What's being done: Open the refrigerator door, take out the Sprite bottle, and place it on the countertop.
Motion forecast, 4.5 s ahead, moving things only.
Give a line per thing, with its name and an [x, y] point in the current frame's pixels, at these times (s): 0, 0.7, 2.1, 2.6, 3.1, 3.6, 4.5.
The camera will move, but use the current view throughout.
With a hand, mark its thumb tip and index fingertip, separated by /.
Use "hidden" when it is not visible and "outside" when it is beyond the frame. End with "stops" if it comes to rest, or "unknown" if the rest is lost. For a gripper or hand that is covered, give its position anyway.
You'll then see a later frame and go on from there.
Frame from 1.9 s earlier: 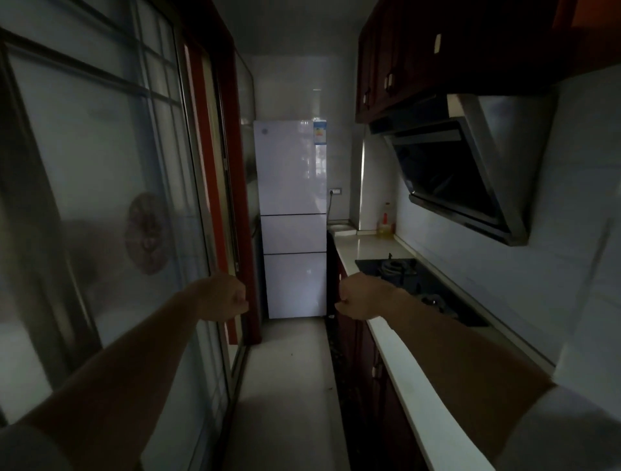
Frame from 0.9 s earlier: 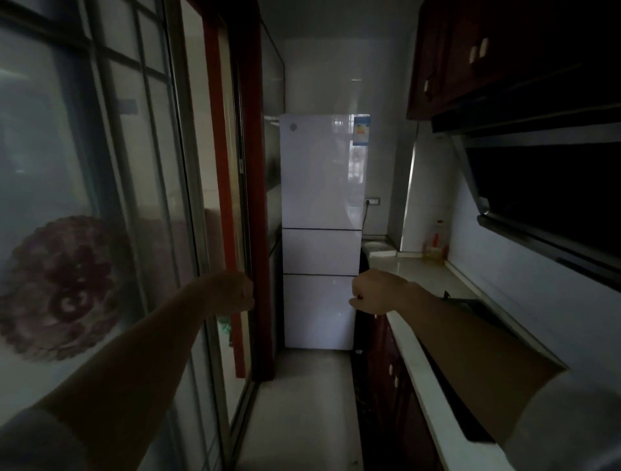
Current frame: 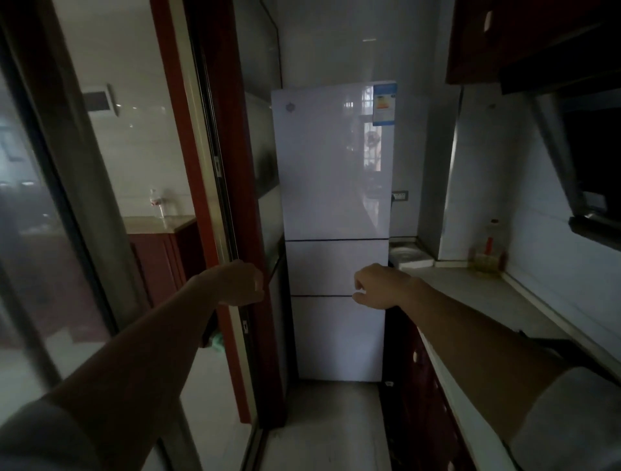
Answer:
white upper refrigerator door: [335, 165] [335, 165] [335, 165] [310, 150] [305, 151] [304, 151] [326, 163]
left hand: [262, 294]/[258, 292] [281, 245]/[278, 243] [294, 209]/[288, 211] [295, 195]/[277, 187] [295, 192]/[282, 185] [295, 190]/[283, 186] [300, 200]/[286, 194]
right hand: [354, 294]/[365, 291] [341, 246]/[348, 244] [306, 202]/[307, 201] [287, 181]/[285, 177] [279, 180]/[277, 172] [278, 179]/[278, 173] [283, 191]/[281, 179]

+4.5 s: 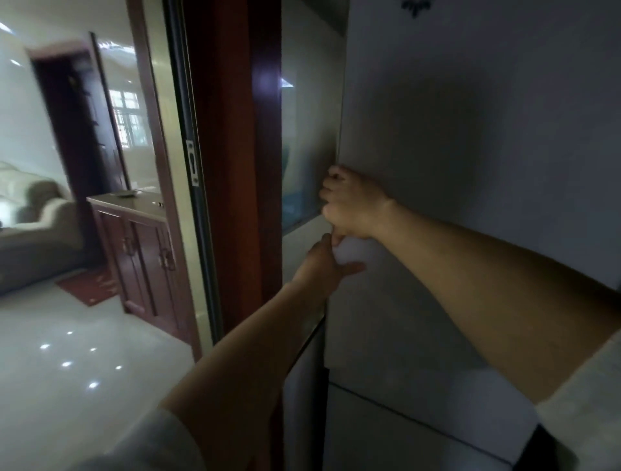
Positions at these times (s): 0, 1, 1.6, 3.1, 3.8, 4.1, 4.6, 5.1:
white upper refrigerator door: [475, 204] [566, 201] outside outside outside stops
left hand: [367, 265]/[340, 239] [520, 444]/[475, 319] outside unknown
right hand: [330, 239]/[335, 208] [562, 408]/[492, 305] unknown

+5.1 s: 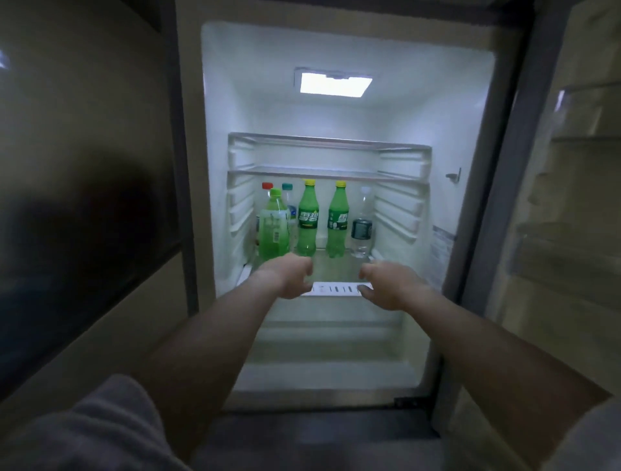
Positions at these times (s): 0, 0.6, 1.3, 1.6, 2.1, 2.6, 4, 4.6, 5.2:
green Sprite bottle with yellow cap: [338, 219] [338, 219] [335, 220] [337, 222] [326, 231] [321, 237] outside hidden hidden
left hand: [311, 282]/[309, 272] [342, 232]/[329, 208] [346, 211]/[331, 197] [349, 215]/[335, 199] [339, 221]/[326, 218] [337, 222]/[330, 225] unknown
right hand: [358, 283]/[362, 276] [351, 254]/[353, 251] [351, 246]/[352, 243] [343, 246]/[347, 233] [332, 253]/[336, 240] [329, 265]/[337, 249] unknown

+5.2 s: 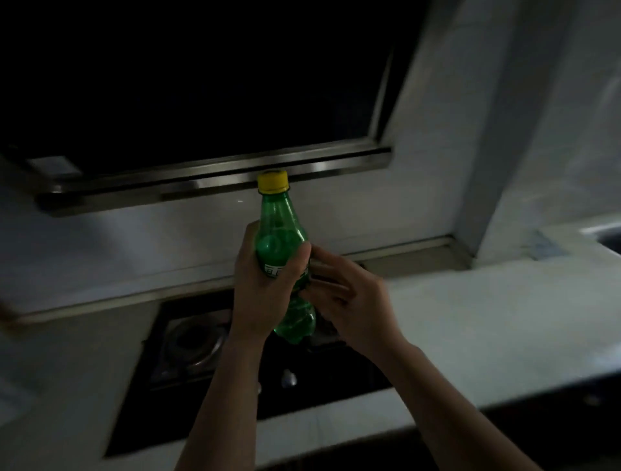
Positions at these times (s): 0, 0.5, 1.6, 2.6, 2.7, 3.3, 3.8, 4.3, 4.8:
green Sprite bottle with yellow cap: [285, 258] [456, 303] outside [543, 229] [532, 236] [505, 255] [502, 260] [505, 266] [505, 267]
left hand: [305, 243]/[291, 233] [497, 298]/[469, 271] outside [558, 224]/[534, 219] [547, 231]/[522, 227] [521, 255]/[497, 245] [518, 262]/[500, 251] [520, 271]/[506, 253] [512, 276]/[499, 262]
right hand: [307, 291]/[314, 247] [467, 341]/[486, 297] outside [549, 246]/[544, 237] [537, 252]/[533, 243] [513, 271]/[511, 260] [511, 277]/[508, 266] [513, 283]/[509, 274] [516, 282]/[511, 273]

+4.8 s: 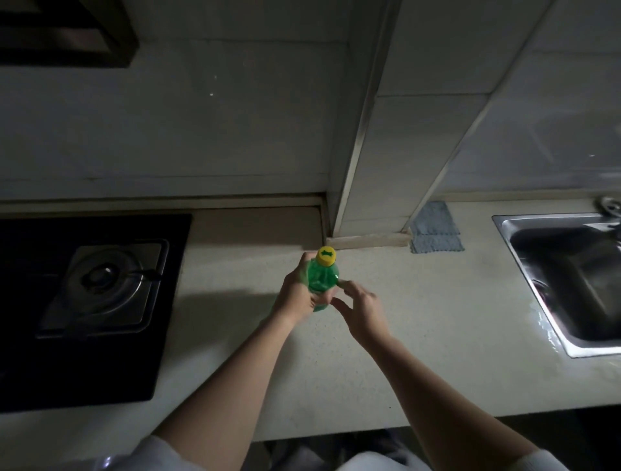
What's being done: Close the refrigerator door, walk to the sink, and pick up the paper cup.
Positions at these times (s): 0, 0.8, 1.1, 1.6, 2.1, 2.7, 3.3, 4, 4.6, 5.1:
left hand: [328, 292]/[326, 265] outside outside unknown
right hand: [329, 302]/[335, 285] [201, 432]/[194, 393] outside unknown

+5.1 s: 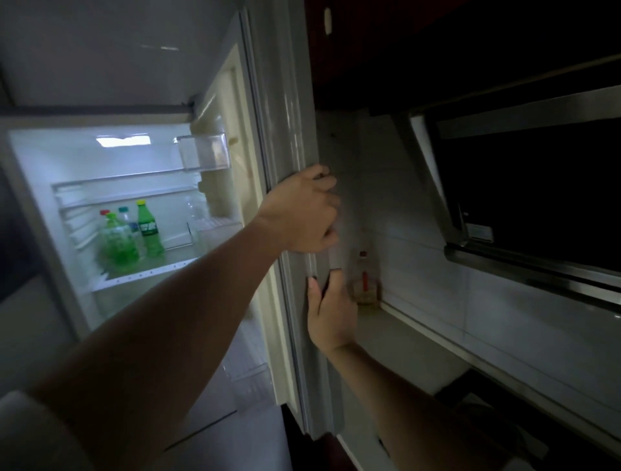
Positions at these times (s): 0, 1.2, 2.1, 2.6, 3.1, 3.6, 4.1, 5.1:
white upper refrigerator door: [264, 218] [114, 243] [147, 236] [137, 229] [139, 228] [120, 215] [115, 209] [208, 251]
left hand: [342, 228]/[320, 220] [72, 264]/[75, 234] [41, 213]/outside [30, 210]/outside [36, 210]/outside [43, 206]/outside [49, 230]/[13, 206] [296, 363]/[294, 363]
right hand: [312, 277]/[323, 286] [42, 348]/[103, 291] [41, 318]/outside [13, 305]/outside [8, 291]/outside [24, 304]/outside [38, 309]/[41, 305] [356, 369]/[364, 357]

